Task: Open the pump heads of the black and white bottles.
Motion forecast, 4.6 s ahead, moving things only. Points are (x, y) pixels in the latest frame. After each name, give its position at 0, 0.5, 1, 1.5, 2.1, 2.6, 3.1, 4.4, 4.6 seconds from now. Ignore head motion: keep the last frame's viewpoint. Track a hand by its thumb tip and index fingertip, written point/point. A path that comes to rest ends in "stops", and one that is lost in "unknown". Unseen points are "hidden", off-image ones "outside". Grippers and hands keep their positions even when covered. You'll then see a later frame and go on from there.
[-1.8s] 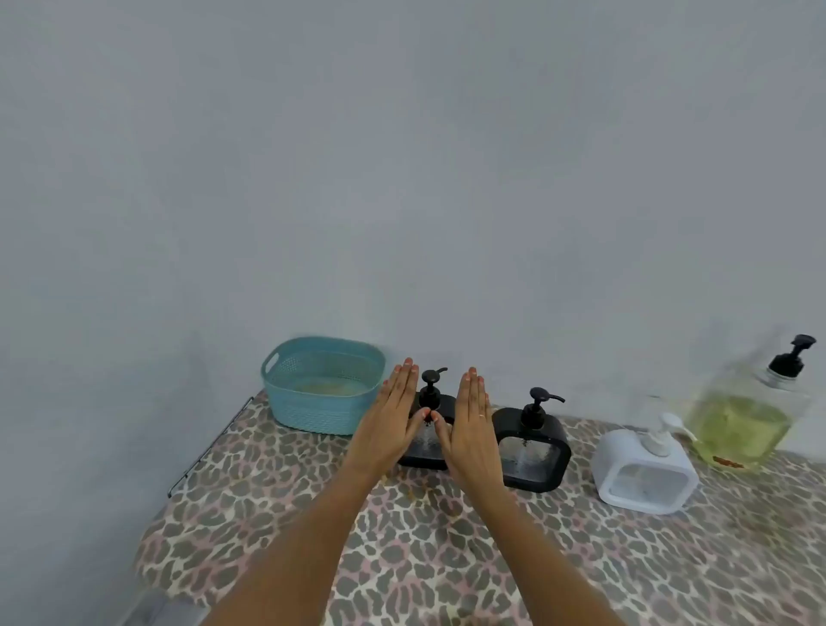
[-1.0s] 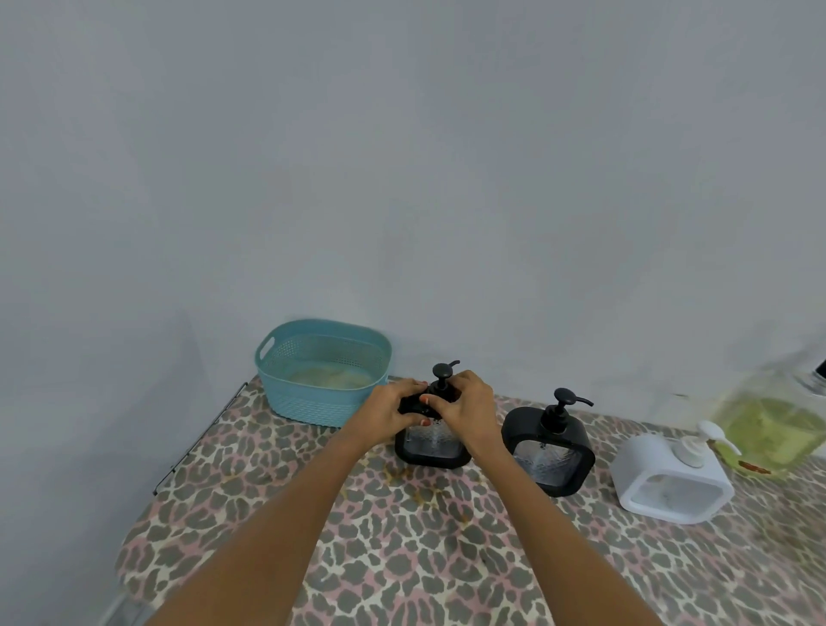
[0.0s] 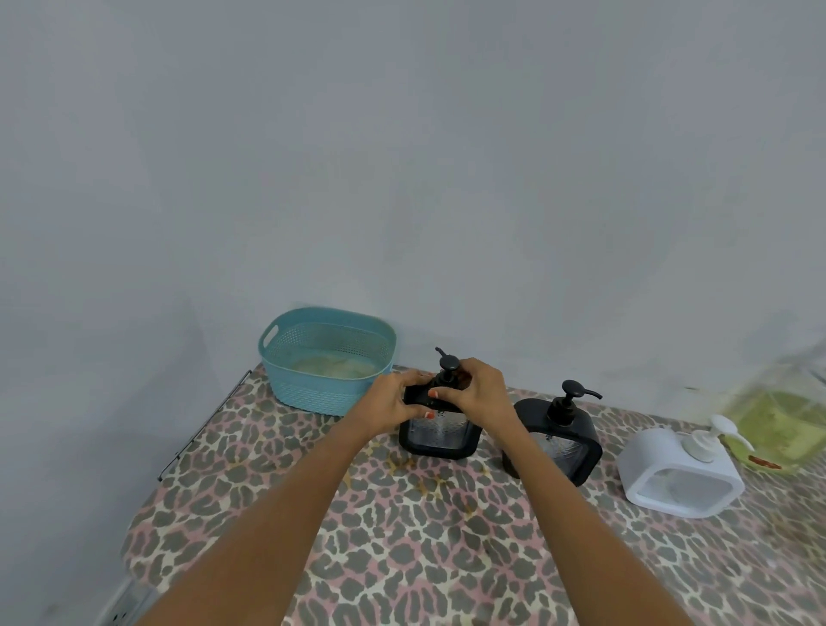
small black pump head: (447, 378) (447, 379) (447, 378) (445, 378) (447, 379) (450, 356) (464, 329) (428, 502) (444, 517)
left hand: (431, 414)/(433, 376) (432, 412)/(432, 374) (431, 411)/(432, 373) (431, 412)/(432, 373) (432, 411)/(433, 373) (433, 413)/(433, 373) (432, 415)/(431, 375) (433, 412)/(426, 363) (453, 395)/(445, 350)
right hand: (430, 388)/(446, 371) (431, 386)/(449, 371) (432, 388)/(454, 374) (432, 385)/(451, 365) (434, 390)/(450, 367) (436, 362)/(454, 345) (448, 321)/(469, 309) (426, 475)/(439, 493) (465, 451)/(473, 462)

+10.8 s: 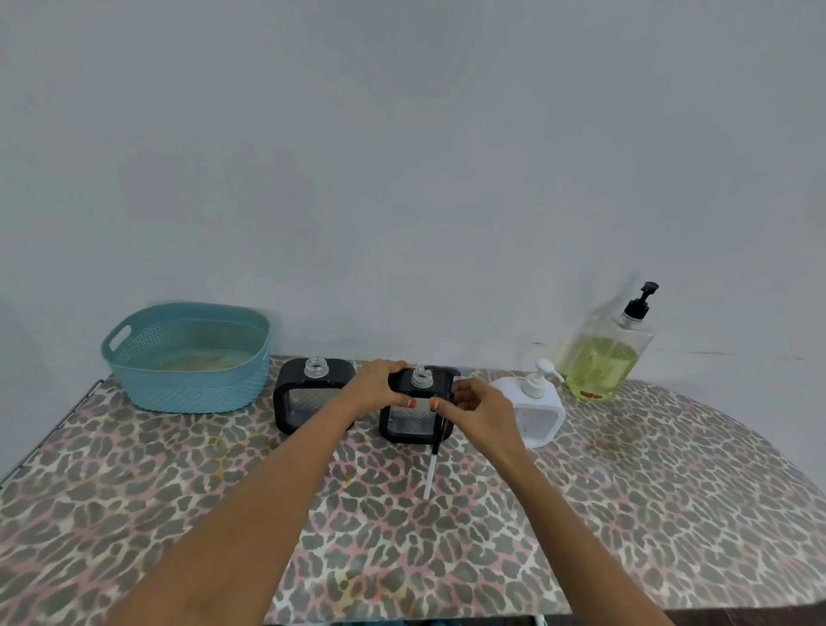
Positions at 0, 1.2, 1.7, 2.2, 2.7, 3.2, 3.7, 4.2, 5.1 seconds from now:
small black pump head: (444, 416) (450, 495) stops
left hand: (418, 403)/(413, 364) (438, 376)/(429, 339) (514, 402)/(508, 366) (518, 410)/(508, 373) stops
right hand: (432, 397)/(444, 389) (445, 425)/(453, 433) (526, 391)/(551, 381) (518, 384)/(535, 381) (519, 386)/(541, 375) (518, 385)/(539, 372) (520, 388)/(539, 372) (523, 386)/(543, 372) (514, 385)/(543, 377)

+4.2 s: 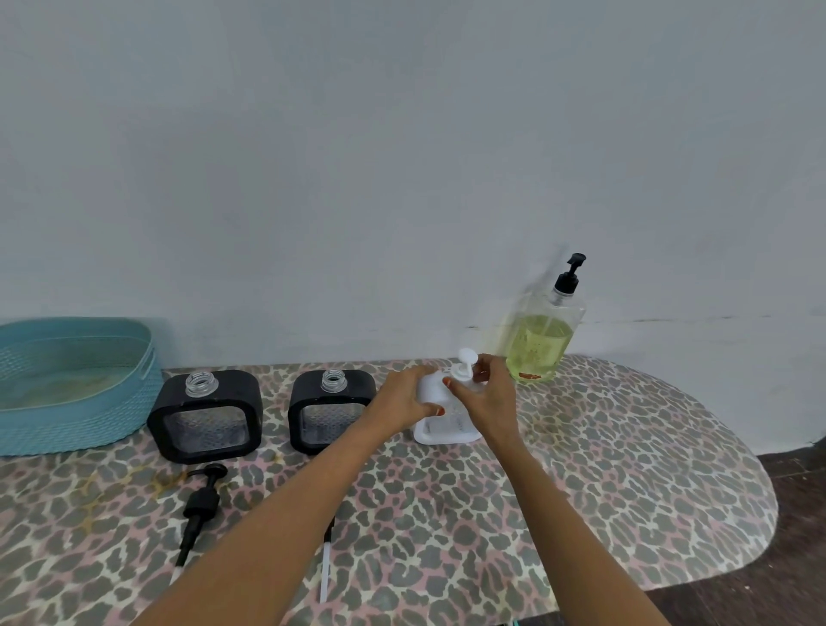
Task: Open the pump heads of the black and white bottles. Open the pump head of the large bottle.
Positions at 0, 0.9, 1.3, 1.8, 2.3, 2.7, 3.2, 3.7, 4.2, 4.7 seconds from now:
white pump head: (462, 372) (463, 372) (474, 351) (506, 325) (489, 438) (474, 476) (480, 481) stops
large clear bottle of yellow liquid: (542, 338) (542, 338) (542, 338) (542, 338) (542, 338) (542, 338) (542, 338) (542, 338) (547, 336) (577, 319)
black pump head with long tube: (567, 281) (567, 281) (567, 281) (567, 281) (567, 281) (567, 281) (567, 281) (567, 281) (566, 284) (595, 251)
left hand: (445, 409)/(434, 364) (443, 406)/(437, 368) (445, 411)/(433, 366) (446, 414)/(435, 368) (443, 413)/(434, 366) (442, 412)/(435, 365) (466, 367)/(449, 336) (537, 330)/(518, 303) (557, 317)/(537, 289) (580, 295)/(559, 262)
right hand: (447, 379)/(469, 361) (438, 379)/(470, 367) (464, 360)/(480, 335) (497, 334)/(514, 307) (485, 441)/(481, 441) (471, 477)/(473, 490) (510, 426)/(519, 420) (569, 338)/(591, 323) (548, 327)/(558, 300) (576, 309)/(585, 272)

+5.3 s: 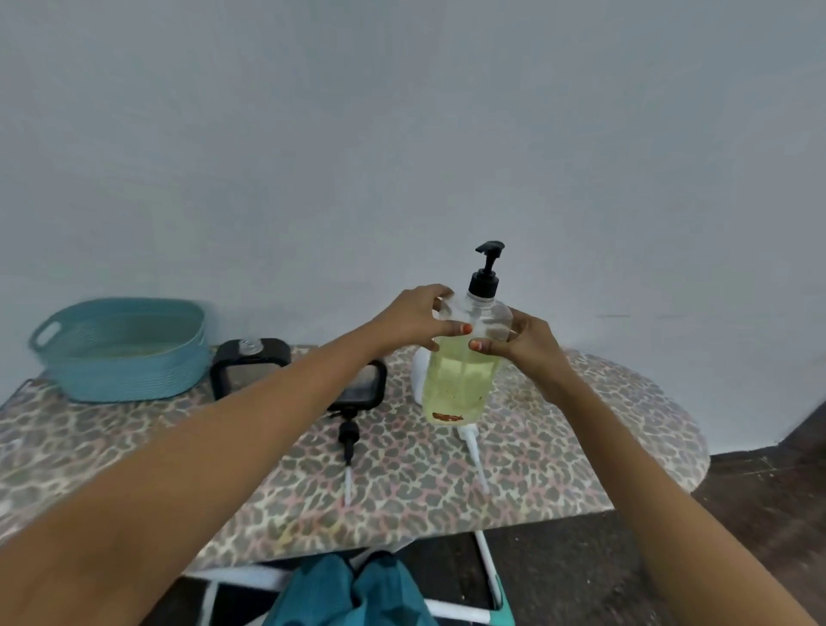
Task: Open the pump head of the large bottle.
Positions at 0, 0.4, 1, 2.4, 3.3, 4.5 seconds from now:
large clear bottle of yellow liquid: (465, 361) (418, 426) stops
black pump head with long tube: (484, 283) (436, 357) stops
left hand: (470, 329)/(452, 292) (425, 404)/(410, 358) (441, 406)/(422, 357) (437, 410)/(421, 358) stops
right hand: (466, 345)/(474, 312) (421, 419)/(434, 373) (418, 363)/(435, 354) (423, 367)/(439, 335) (424, 362)/(436, 339) (421, 365)/(439, 343)

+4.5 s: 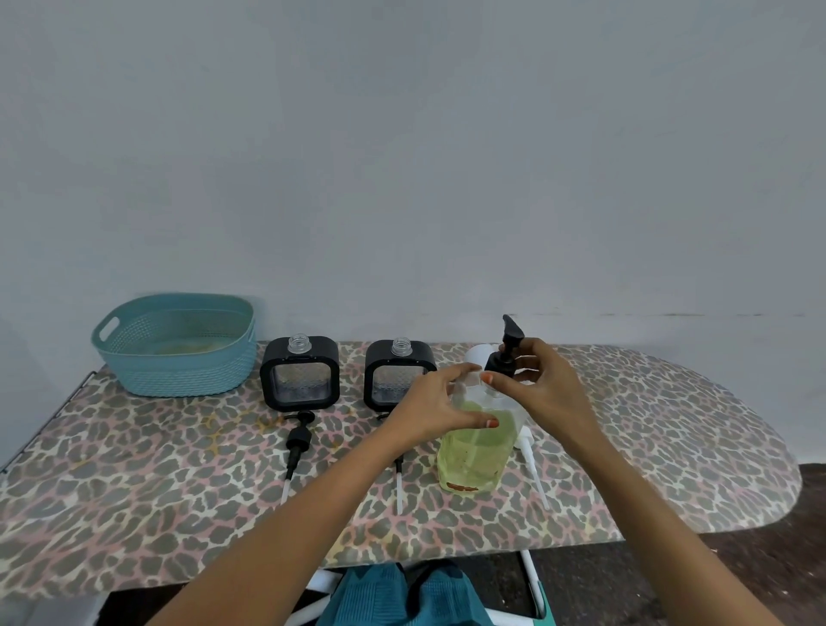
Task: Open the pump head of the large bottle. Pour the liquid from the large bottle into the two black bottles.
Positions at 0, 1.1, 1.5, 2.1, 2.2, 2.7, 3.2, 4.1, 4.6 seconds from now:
black pump head with long tube: (501, 363) (671, 228) (758, 220) (675, 424) (668, 437) (658, 467) stops
left hand: (500, 423)/(476, 362) (500, 426)/(478, 365) (500, 426)/(478, 365) (496, 426)/(481, 365) (496, 426)/(481, 366) (494, 425)/(485, 364) (498, 425)/(480, 364) (486, 412)/(468, 354) (309, 361)/(288, 317)
right hand: (482, 372)/(500, 348) (666, 211)/(679, 204) (775, 193)/(767, 193) (666, 405)/(670, 425) (661, 418)/(673, 437) (654, 455)/(664, 476) (669, 451)/(674, 469) (470, 453)/(473, 404) (470, 462)/(479, 404)

